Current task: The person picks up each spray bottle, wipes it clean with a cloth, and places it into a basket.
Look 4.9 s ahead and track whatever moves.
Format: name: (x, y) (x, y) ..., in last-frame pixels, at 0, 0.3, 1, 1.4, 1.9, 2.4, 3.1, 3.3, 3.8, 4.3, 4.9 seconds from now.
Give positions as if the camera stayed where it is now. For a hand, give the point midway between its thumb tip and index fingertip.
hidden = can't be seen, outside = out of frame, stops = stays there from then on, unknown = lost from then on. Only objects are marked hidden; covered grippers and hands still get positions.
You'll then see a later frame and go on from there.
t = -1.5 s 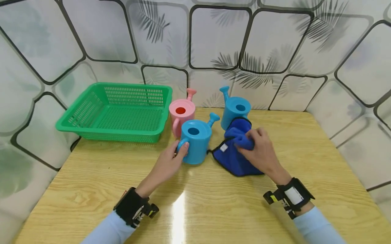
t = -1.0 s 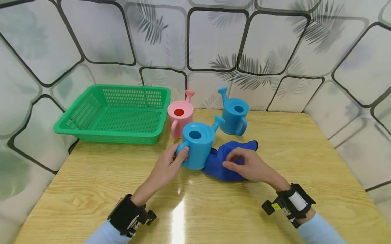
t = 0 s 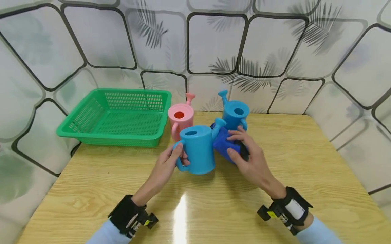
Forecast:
blue watering can: (198, 150) (197, 150) (198, 149) (196, 149) (197, 149) (199, 146) (193, 154) (194, 157) (193, 156) (192, 152) (189, 148)
dark blue cloth with black trim: (227, 144) (226, 162) (221, 157) (215, 163) (217, 172) (225, 168) (216, 173) (216, 169) (214, 168) (217, 171) (222, 164)
left hand: (184, 150) (181, 148) (182, 143) (184, 144) (184, 143) (181, 141) (178, 145) (178, 146) (176, 146) (173, 145) (168, 140)
right hand: (231, 144) (216, 169) (221, 143) (203, 144) (200, 157) (198, 177) (199, 161) (204, 155) (205, 153) (198, 168) (196, 178)

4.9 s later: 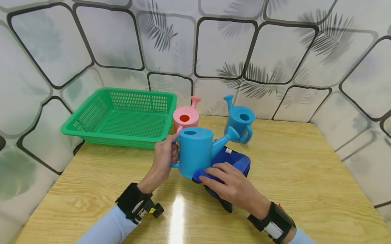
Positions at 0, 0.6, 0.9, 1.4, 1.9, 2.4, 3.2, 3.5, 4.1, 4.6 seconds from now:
blue watering can: (195, 152) (195, 157) (195, 159) (193, 155) (190, 149) (192, 150) (199, 159) (202, 155) (200, 145) (199, 145)
dark blue cloth with black trim: (229, 169) (221, 174) (221, 170) (220, 174) (223, 169) (224, 170) (233, 164) (232, 168) (227, 166) (231, 161)
left hand: (174, 143) (175, 146) (174, 148) (170, 146) (166, 143) (168, 144) (175, 151) (180, 153) (178, 148) (177, 150)
right hand: (202, 183) (208, 168) (217, 152) (211, 159) (207, 172) (212, 168) (235, 148) (227, 155) (227, 156) (214, 166)

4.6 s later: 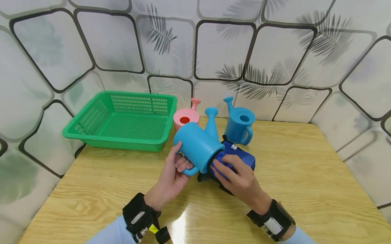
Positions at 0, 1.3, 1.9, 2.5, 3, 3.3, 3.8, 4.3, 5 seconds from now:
dark blue cloth with black trim: (231, 163) (228, 167) (231, 165) (231, 163) (255, 138) (221, 161) (221, 164) (225, 169) (228, 164)
left hand: (177, 152) (175, 155) (175, 154) (174, 152) (169, 152) (172, 152) (172, 152) (171, 151) (175, 155)
right hand: (214, 168) (218, 165) (206, 179) (214, 172) (270, 128) (221, 159) (220, 155) (206, 173) (232, 158)

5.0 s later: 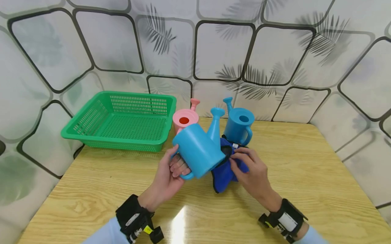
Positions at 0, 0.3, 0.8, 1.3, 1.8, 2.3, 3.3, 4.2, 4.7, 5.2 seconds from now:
blue watering can: (199, 150) (202, 165) (203, 170) (203, 159) (200, 161) (202, 171) (213, 173) stops
dark blue cloth with black trim: (227, 165) (247, 154) (259, 152) (238, 165) (240, 164) (256, 158) (251, 170) (255, 168) (256, 166) (250, 160)
left hand: (174, 156) (181, 164) (180, 163) (176, 156) (175, 156) (185, 172) (194, 187) (194, 186) (197, 178) (194, 178)
right hand: (232, 159) (266, 139) (272, 129) (235, 155) (222, 167) (260, 139) (225, 165) (222, 184) (219, 191) (226, 175)

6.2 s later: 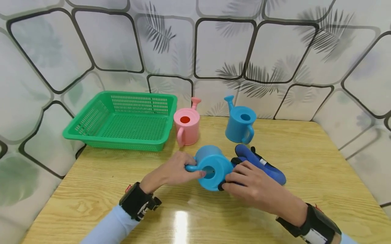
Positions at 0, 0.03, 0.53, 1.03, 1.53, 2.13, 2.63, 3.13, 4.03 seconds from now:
blue watering can: (213, 167) (213, 168) (216, 168) (220, 174) (223, 178) (223, 178) (219, 174) (216, 167) (221, 175)
dark blue cloth with black trim: (258, 165) (258, 165) (257, 167) (263, 141) (250, 169) (252, 170) (258, 162) (255, 162) (252, 169)
left hand: (195, 175) (194, 176) (198, 188) (201, 191) (204, 195) (203, 194) (201, 189) (199, 184) (203, 191)
right hand: (224, 190) (224, 188) (243, 141) (255, 115) (226, 158) (228, 158) (223, 178) (223, 190) (232, 154)

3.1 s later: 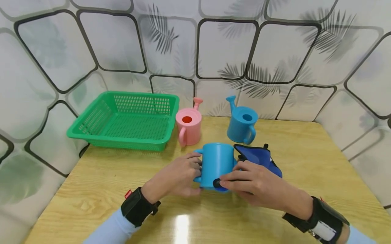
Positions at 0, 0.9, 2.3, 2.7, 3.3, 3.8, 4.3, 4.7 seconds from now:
blue watering can: (218, 167) (223, 174) (217, 168) (211, 177) (221, 182) (219, 177) stops
dark blue cloth with black trim: (257, 161) (253, 168) (260, 163) (263, 165) (251, 171) (259, 166) (258, 168) (257, 168)
left hand: (200, 183) (205, 191) (206, 188) (195, 194) (199, 196) (198, 191) stops
right hand: (225, 189) (234, 153) (227, 181) (227, 180) (231, 165) (226, 183) (224, 192) (226, 180)

